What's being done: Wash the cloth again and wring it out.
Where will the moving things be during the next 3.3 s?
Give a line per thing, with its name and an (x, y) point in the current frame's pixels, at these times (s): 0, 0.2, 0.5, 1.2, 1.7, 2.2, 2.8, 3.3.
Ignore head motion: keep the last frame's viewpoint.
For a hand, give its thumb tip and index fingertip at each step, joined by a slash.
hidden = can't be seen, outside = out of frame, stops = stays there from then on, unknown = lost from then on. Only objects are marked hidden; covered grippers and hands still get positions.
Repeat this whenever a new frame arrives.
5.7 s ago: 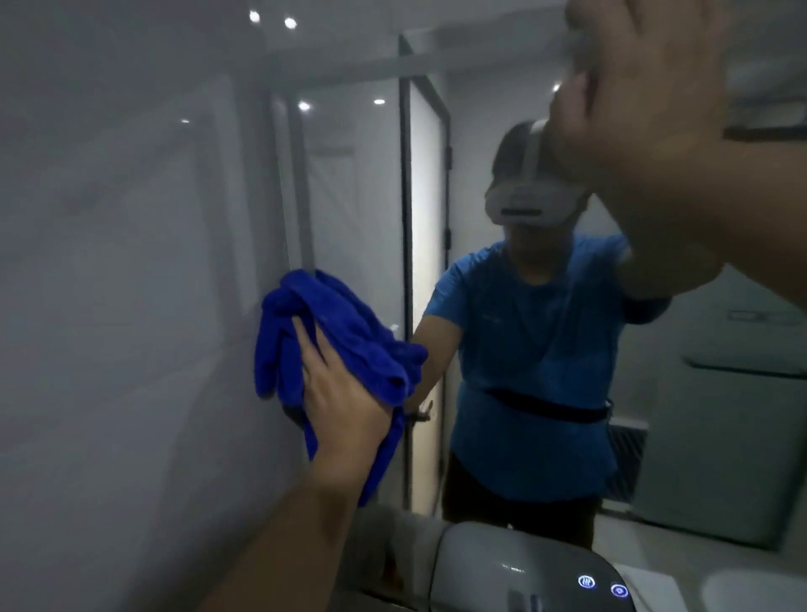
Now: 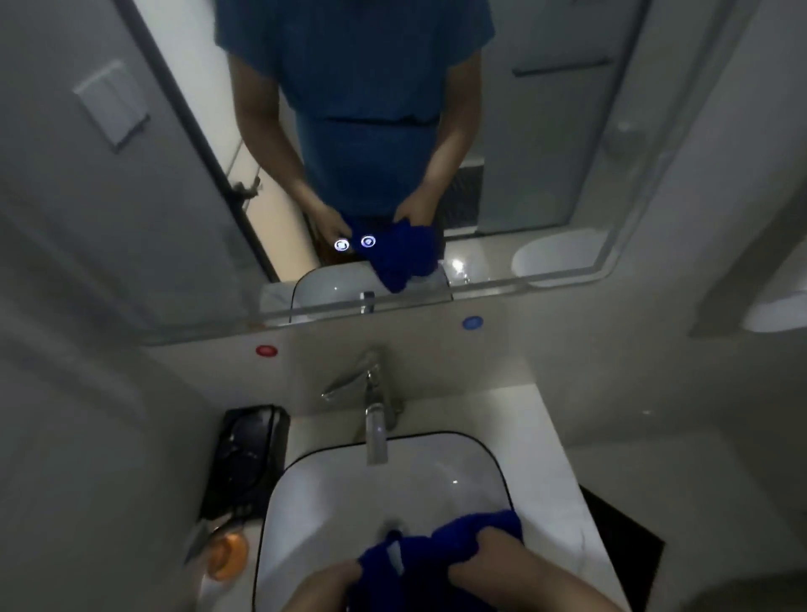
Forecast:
blue cloth: (426, 568) (394, 529) (389, 522) (389, 522) (406, 513) (357, 511) (373, 516) (390, 504)
right hand: (453, 571)/(457, 560) (409, 547)/(407, 556) (465, 528)/(481, 543) (492, 537)/(501, 544) (400, 527)/(399, 540) (370, 490)/(358, 499) (373, 491)/(370, 488) (418, 477)/(426, 468)

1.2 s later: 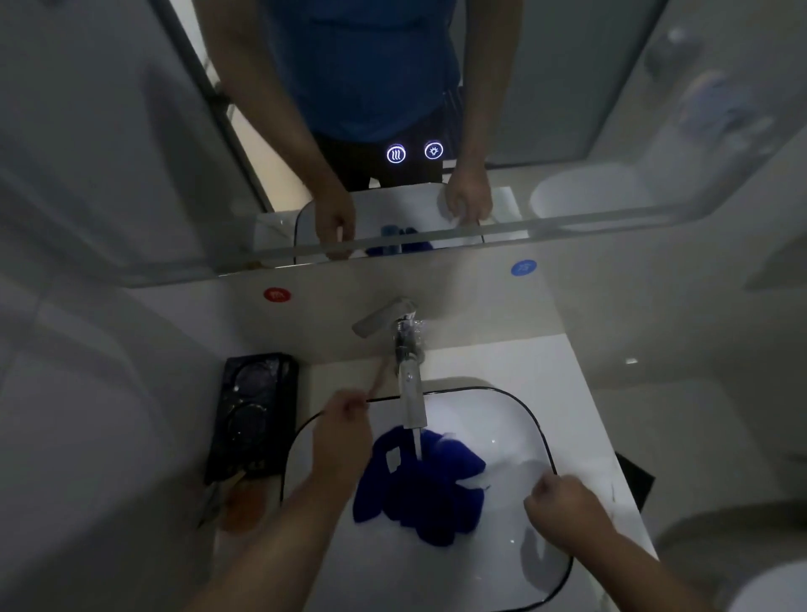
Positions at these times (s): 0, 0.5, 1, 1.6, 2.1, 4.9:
blue cloth: (422, 486) (440, 478) (383, 474) (398, 477) (417, 465) (473, 539)
left hand: (359, 409)/(370, 401) (427, 453)/(431, 467) (376, 473)/(385, 482) (375, 461)/(376, 466) (337, 334)/(369, 357) (541, 530)/(537, 517)
right hand: (534, 503)/(542, 509) (435, 493)/(433, 506) (396, 452)/(384, 462) (399, 452)/(397, 450) (448, 437)/(453, 427) (522, 511)/(493, 445)

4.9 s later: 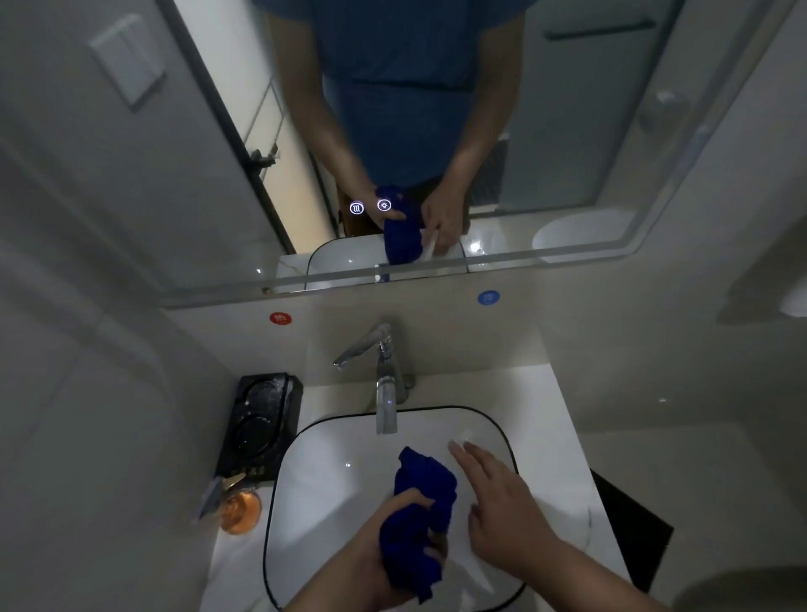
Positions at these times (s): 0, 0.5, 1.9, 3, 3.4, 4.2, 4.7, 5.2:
blue cloth: (417, 520) (396, 532) (407, 487) (403, 497) (407, 504) (406, 476) (416, 464) (416, 451)
left hand: (473, 512)/(479, 508) (421, 561)/(416, 531) (413, 503)/(406, 491) (422, 513)/(422, 507) (439, 520)/(433, 525) (431, 499)/(435, 476) (438, 476)/(433, 467) (416, 490)/(409, 455)
right hand: (472, 508)/(449, 447) (437, 506)/(412, 492) (419, 433)/(412, 445) (396, 425)/(383, 421) (398, 418)/(382, 437) (378, 416)/(361, 411) (418, 408)/(408, 401) (426, 417)/(409, 391)

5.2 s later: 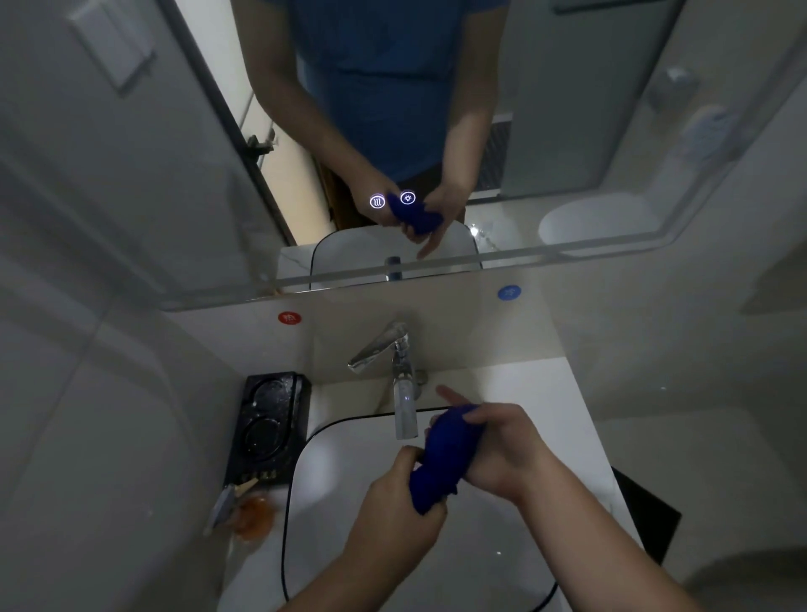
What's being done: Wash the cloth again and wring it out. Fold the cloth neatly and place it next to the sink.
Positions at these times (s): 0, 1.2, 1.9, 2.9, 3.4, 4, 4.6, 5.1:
blue cloth: (444, 461) (468, 474) (472, 472) (483, 526) outside hidden hidden hidden
left hand: (445, 502)/(436, 465) (467, 419)/(463, 423) (512, 463)/(505, 435) (497, 446)/(460, 441) outside/(350, 606) unknown
right hand: (455, 426)/(433, 396) (474, 473)/(471, 490) (468, 478)/(449, 513) (484, 444)/(494, 498) outside unknown

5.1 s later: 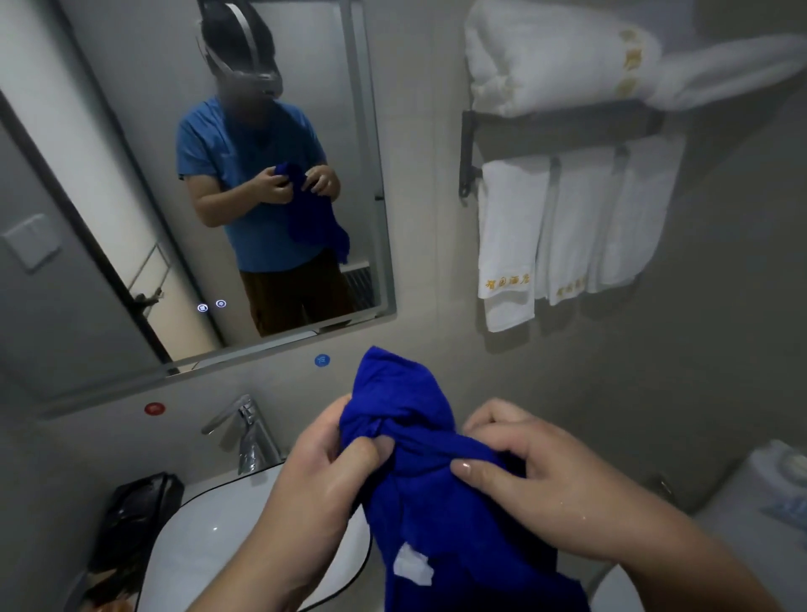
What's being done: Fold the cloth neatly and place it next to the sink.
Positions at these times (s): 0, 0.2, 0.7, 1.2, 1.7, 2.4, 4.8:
blue cloth: (441, 498) (411, 491) (395, 501) (417, 508) (389, 500) (406, 496) hidden
left hand: (395, 447)/(405, 413) (340, 440)/(368, 411) (271, 427)/(330, 409) (314, 389)/(360, 414) (333, 378)/(363, 405) (248, 401)/(274, 446) unknown
right hand: (451, 455)/(449, 476) (436, 451)/(421, 456) (438, 425)/(422, 441) (494, 411)/(475, 415) (450, 512)/(461, 525) (565, 375)/(548, 389) unknown

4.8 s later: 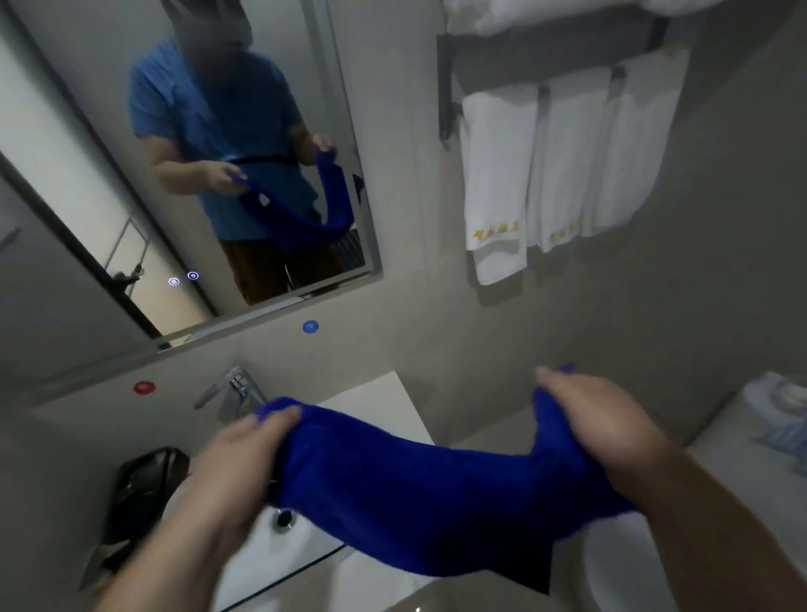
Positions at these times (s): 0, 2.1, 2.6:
blue cloth: hidden (436, 496) (465, 554)

